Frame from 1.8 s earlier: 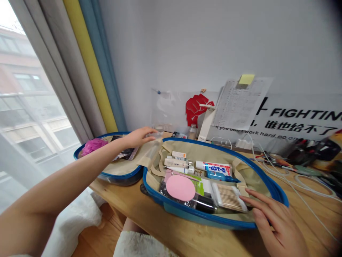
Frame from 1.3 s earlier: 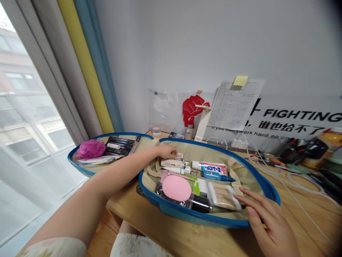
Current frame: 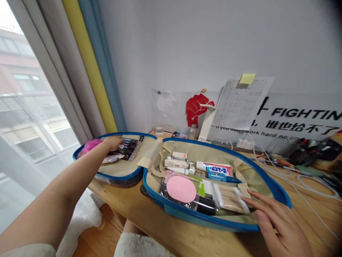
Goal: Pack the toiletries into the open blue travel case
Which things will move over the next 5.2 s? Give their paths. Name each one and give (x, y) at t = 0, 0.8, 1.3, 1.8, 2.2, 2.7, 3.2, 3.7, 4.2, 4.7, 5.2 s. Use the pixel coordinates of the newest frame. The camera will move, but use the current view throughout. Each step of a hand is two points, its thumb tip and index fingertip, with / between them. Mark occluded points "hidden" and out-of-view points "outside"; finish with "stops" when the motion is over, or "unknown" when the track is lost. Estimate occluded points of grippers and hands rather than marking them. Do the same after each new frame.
magenta bath pouf: (90, 146) (90, 146) (90, 146) (90, 146) (90, 146) (99, 149) (98, 145) (189, 140) (235, 169) (239, 174) (237, 173)
small white tube: (128, 137) (143, 126) (179, 152) (181, 156) stops
left hand: (119, 147)/(123, 144) (142, 128)/(144, 121) (177, 154)/(181, 151) (176, 155)/(181, 154) (161, 139)/(166, 138) (106, 151)/(98, 138) (101, 139)/(93, 135) (184, 133)/(181, 129) (234, 163)/(222, 155) (228, 164)/(231, 158) (163, 138)/(167, 134)

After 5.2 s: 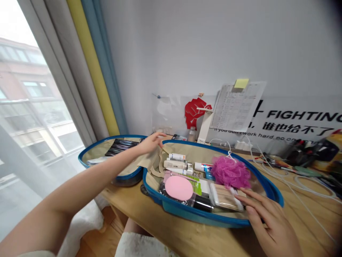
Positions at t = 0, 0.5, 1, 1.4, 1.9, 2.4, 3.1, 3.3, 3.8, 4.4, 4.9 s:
white tissue packet: (97, 161) (113, 153) (120, 149) (191, 163) (205, 170) (202, 171) stops
pack of dark toothbrushes: (122, 147) (122, 147) (122, 147) (122, 147) (122, 147) (122, 147) (127, 150) (127, 149) (127, 143) (169, 161) (175, 173)

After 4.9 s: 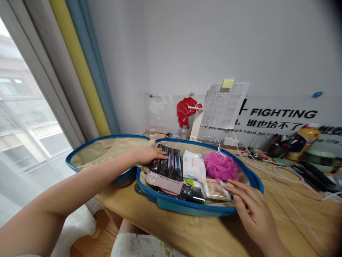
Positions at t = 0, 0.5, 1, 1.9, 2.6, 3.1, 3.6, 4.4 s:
blue travel case: (167, 176) (167, 176) (157, 173) (159, 170) (160, 168) (157, 170) (155, 173) (155, 170)
pack of dark toothbrushes: (168, 171) (168, 170) (168, 170) (168, 170) (168, 170) (180, 156) (179, 151) (182, 142)
left hand: (154, 158)/(168, 158) (128, 161)/(134, 154) (98, 181)/(104, 172) (126, 201)/(132, 190) (125, 204)/(132, 190) (108, 207)/(113, 192) (109, 206)/(110, 191) (115, 196)/(110, 183)
right hand: (234, 196)/(225, 188) (235, 196)/(225, 187) (198, 211)/(191, 195) (235, 173)/(227, 169) (226, 164)/(222, 162) (182, 168)/(189, 158) (188, 155)/(188, 152) (194, 152)/(192, 146)

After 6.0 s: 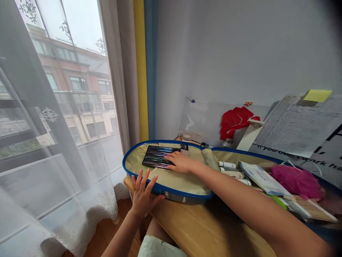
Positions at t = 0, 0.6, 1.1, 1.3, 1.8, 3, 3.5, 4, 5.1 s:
magenta bath pouf: (297, 181) (297, 181) (297, 181) (297, 181) (297, 181) (297, 181) (287, 179) (193, 142) (138, 156)
white tissue packet: (263, 179) (254, 171) (253, 171) (251, 157) (157, 170) stops
right hand: (168, 166)/(165, 157) (250, 172)/(259, 171) (254, 170)/(258, 167) (252, 161)/(255, 153) (166, 176)/(159, 166) (251, 160)/(247, 156) (275, 172)/(280, 167) (195, 144)/(197, 136) (227, 149)/(227, 152)

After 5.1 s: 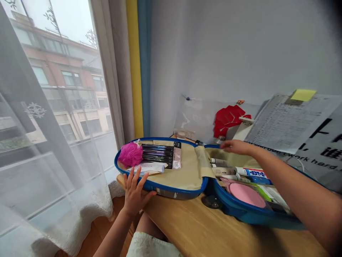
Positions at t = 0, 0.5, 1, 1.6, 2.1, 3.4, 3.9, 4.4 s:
toothpaste tube: (251, 173) (241, 170) (239, 164) (181, 145) (154, 161) (155, 165) stops
right hand: (219, 146)/(219, 149) (235, 163)/(237, 164) (243, 167)/(238, 163) (177, 147)/(173, 138) (150, 163)/(147, 157) (242, 151)/(236, 153) (235, 167)/(237, 166) (231, 162)/(233, 160)

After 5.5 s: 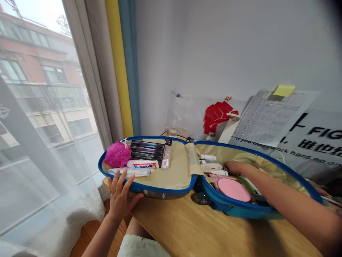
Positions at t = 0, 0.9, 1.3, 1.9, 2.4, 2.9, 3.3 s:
pink oval sponge in clear wrapper: (234, 190) (234, 189) (233, 185) (174, 172) (163, 176) (167, 174) (167, 174)

